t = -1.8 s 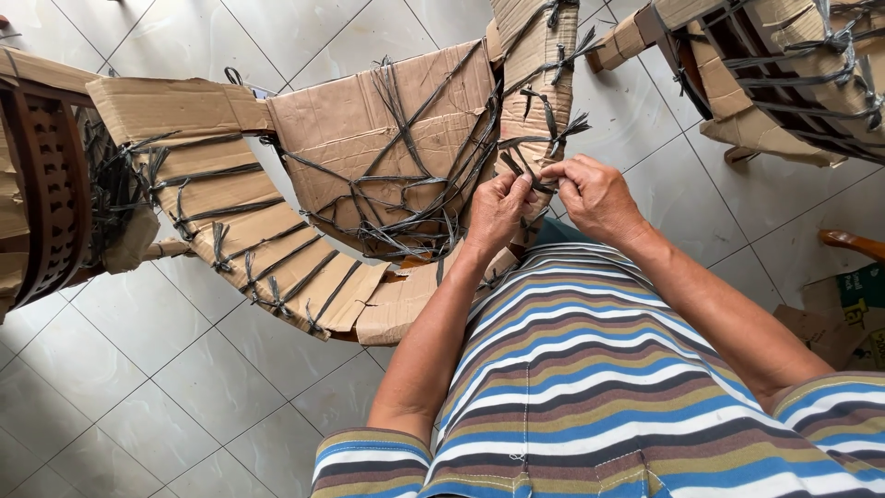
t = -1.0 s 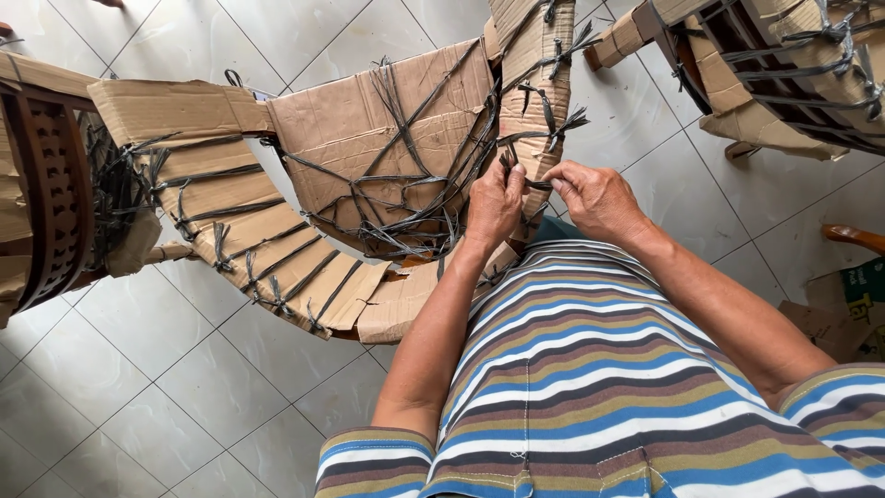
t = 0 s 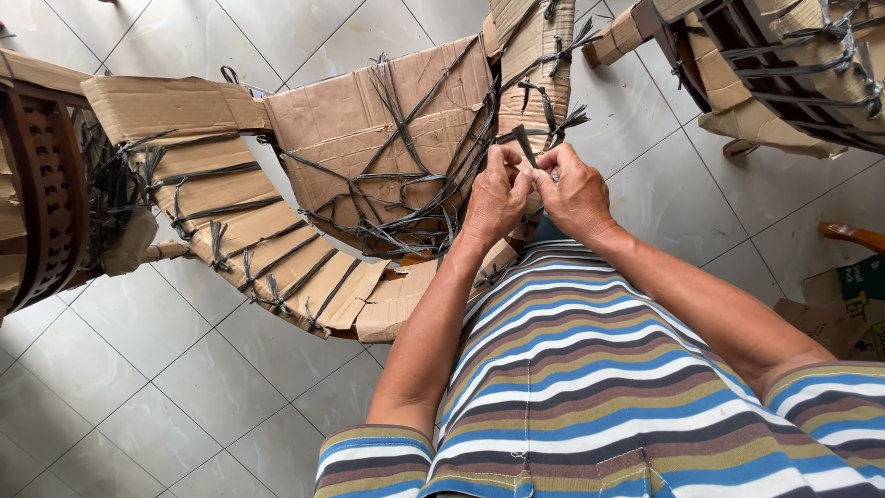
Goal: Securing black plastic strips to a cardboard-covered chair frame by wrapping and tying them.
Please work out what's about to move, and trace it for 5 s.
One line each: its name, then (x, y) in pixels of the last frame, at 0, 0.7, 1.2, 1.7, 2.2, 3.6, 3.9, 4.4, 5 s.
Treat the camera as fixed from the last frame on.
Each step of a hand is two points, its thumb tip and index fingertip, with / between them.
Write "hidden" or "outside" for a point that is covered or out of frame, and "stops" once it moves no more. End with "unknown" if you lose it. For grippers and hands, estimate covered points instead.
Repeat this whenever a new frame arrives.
black plastic strip: (528, 159) (530, 177) (530, 180) (524, 185) (526, 185) (537, 184) (530, 183) stops
left hand: (527, 173)/(518, 162) (523, 186)/(523, 175) (534, 185)/(527, 195) (510, 160)/(511, 180) (531, 194)/(526, 182) (524, 170)/(521, 190) (500, 170)/(499, 178) (506, 147)/(507, 163) (513, 145)/(515, 162)
right hand: (536, 174)/(541, 166) (539, 178)/(534, 182) (541, 175)/(538, 179) (538, 178)/(535, 184) (536, 178)/(533, 182) (581, 179)/(580, 192) (580, 181)/(578, 195) (579, 182)/(577, 197) (575, 177)/(573, 191)

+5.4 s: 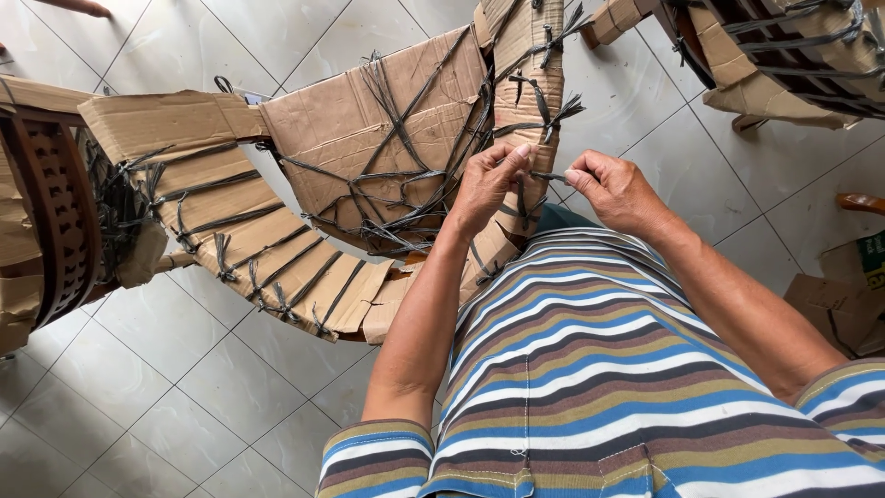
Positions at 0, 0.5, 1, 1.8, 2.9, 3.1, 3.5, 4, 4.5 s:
black plastic strip: (539, 176) (541, 169) (538, 159) (526, 154) (531, 168) (535, 172) stops
left hand: (527, 144)/(528, 161) (547, 175)/(551, 165) (548, 167)/(548, 163) (532, 155)/(532, 156) (526, 173)/(515, 150) (524, 172)/(522, 167) (533, 182)/(531, 171) (524, 181)/(524, 179) (513, 192)/(511, 187)
right hand: (568, 170)/(568, 183) (547, 152)/(548, 165) (552, 160)/(538, 159) (536, 164)/(532, 160) (540, 168)/(536, 166) (540, 169)/(536, 173) (539, 167)/(533, 171) (544, 165)/(547, 170) (573, 164)/(582, 176)

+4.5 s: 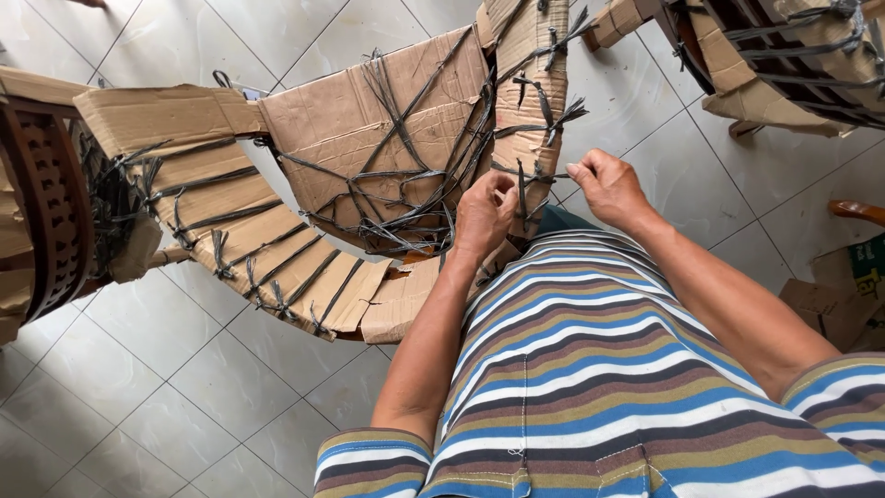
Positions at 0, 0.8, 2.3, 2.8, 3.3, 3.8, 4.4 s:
black plastic strip: (532, 177) (545, 132) stops
left hand: (512, 192)/(510, 187) (440, 275)/(442, 278) (437, 276)/(435, 279) (337, 302)/(284, 300) (328, 300)/(295, 314) (328, 300)/(293, 318) (313, 302)/(285, 320)

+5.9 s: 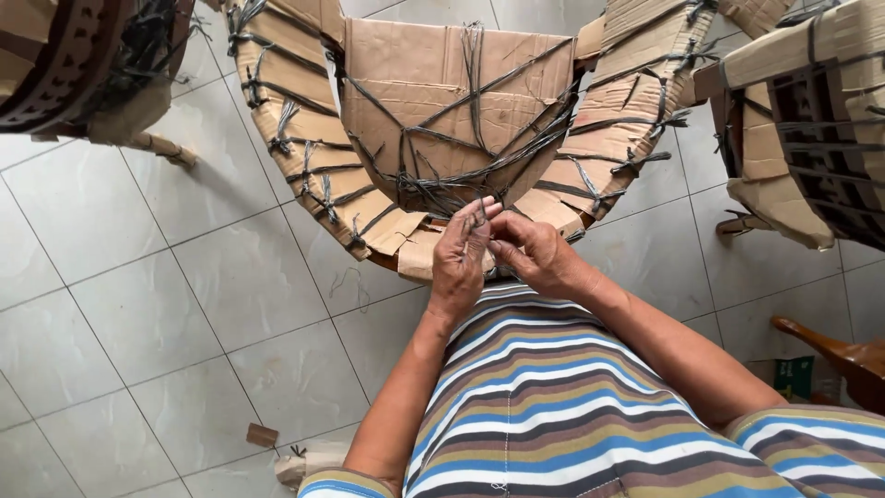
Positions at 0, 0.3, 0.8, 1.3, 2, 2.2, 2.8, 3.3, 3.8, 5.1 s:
black plastic strip: (483, 221) (467, 223) (552, 207) (623, 161) (659, 140) (619, 136) (706, 217) (710, 253) hidden (679, 114)
left hand: (485, 222)/(497, 205) (357, 201)/(395, 196) (320, 241)/(343, 236) (325, 216)/(346, 209) (677, 167)/(673, 187) (579, 129)/(612, 143) (519, 181)/(526, 178) (524, 159)/(527, 158) (557, 125)/(556, 132) (680, 57)/(675, 66)
right hand: (492, 241)/(481, 233) (536, 239)/(527, 238) (716, 154)/(712, 174) (854, 90)/(853, 114) (680, 138)/(677, 160) (631, 191)/(598, 181) outside/(870, 226) (716, 184)/(715, 182) (614, 170)/(610, 177) (691, 120)/(681, 131)

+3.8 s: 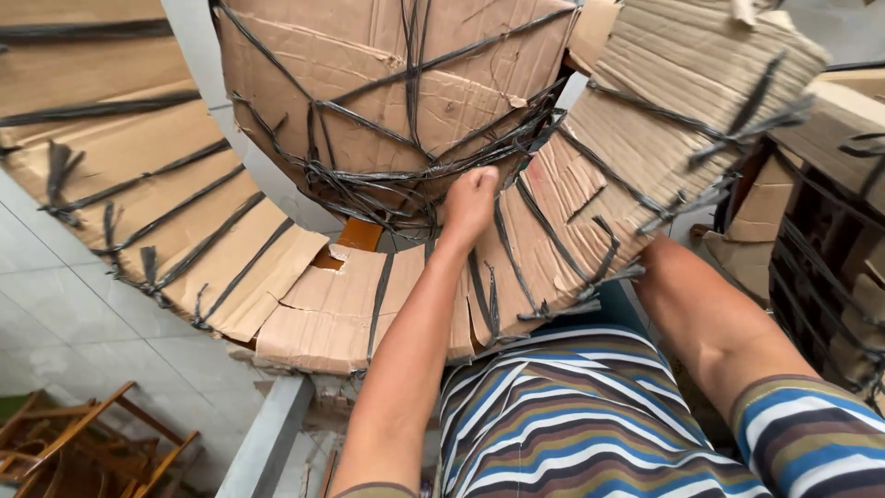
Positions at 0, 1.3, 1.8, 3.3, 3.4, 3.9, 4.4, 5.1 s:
black plastic strip: hidden (622, 268) (629, 291) (602, 246) (602, 246) (607, 277) (607, 261) (602, 240)
left hand: (497, 172)/(501, 169) (642, 218)/(636, 216) (625, 286)/(620, 280) (598, 224)/(590, 242) (600, 231)/(588, 242) (609, 292)/(609, 268) (604, 263)/(589, 265) (561, 253)/(548, 249)
right hand: (574, 203)/(569, 206) (639, 268)/(628, 265) (645, 302)/(636, 303) (611, 291)/(608, 286) (608, 293)/(607, 291) (621, 286)/(607, 283) (628, 271)/(617, 271) (663, 253)/(661, 258)

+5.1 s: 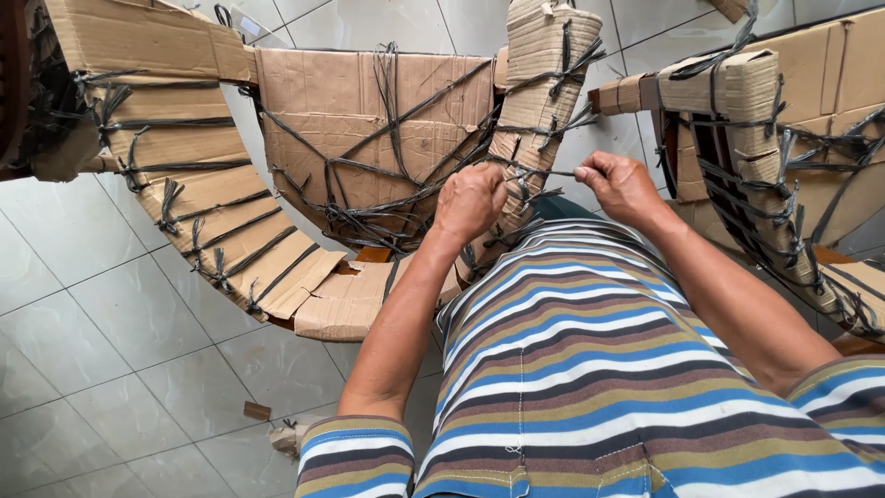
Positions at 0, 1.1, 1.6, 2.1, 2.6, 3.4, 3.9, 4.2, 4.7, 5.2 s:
black plastic strip: (532, 173) (550, 163) (535, 161) (530, 161) (528, 156) (529, 158) (533, 166) (534, 166) stops
left hand: (505, 187)/(498, 191) (549, 169)/(553, 169) (541, 165)/(543, 165) (530, 162)/(537, 158) (532, 174)/(521, 142) (532, 179)/(525, 135) (530, 172)/(530, 132) (525, 172)/(533, 146) (533, 182)/(529, 173) (515, 178)/(511, 179)
right hand: (579, 171)/(580, 177) (587, 113)/(563, 113) (552, 167)/(536, 156) (541, 168)/(538, 166) (543, 163)/(534, 158) (541, 163)/(534, 159) (539, 171)/(533, 166) (538, 174)/(536, 173) (540, 175)/(537, 174) (562, 167)/(565, 169)

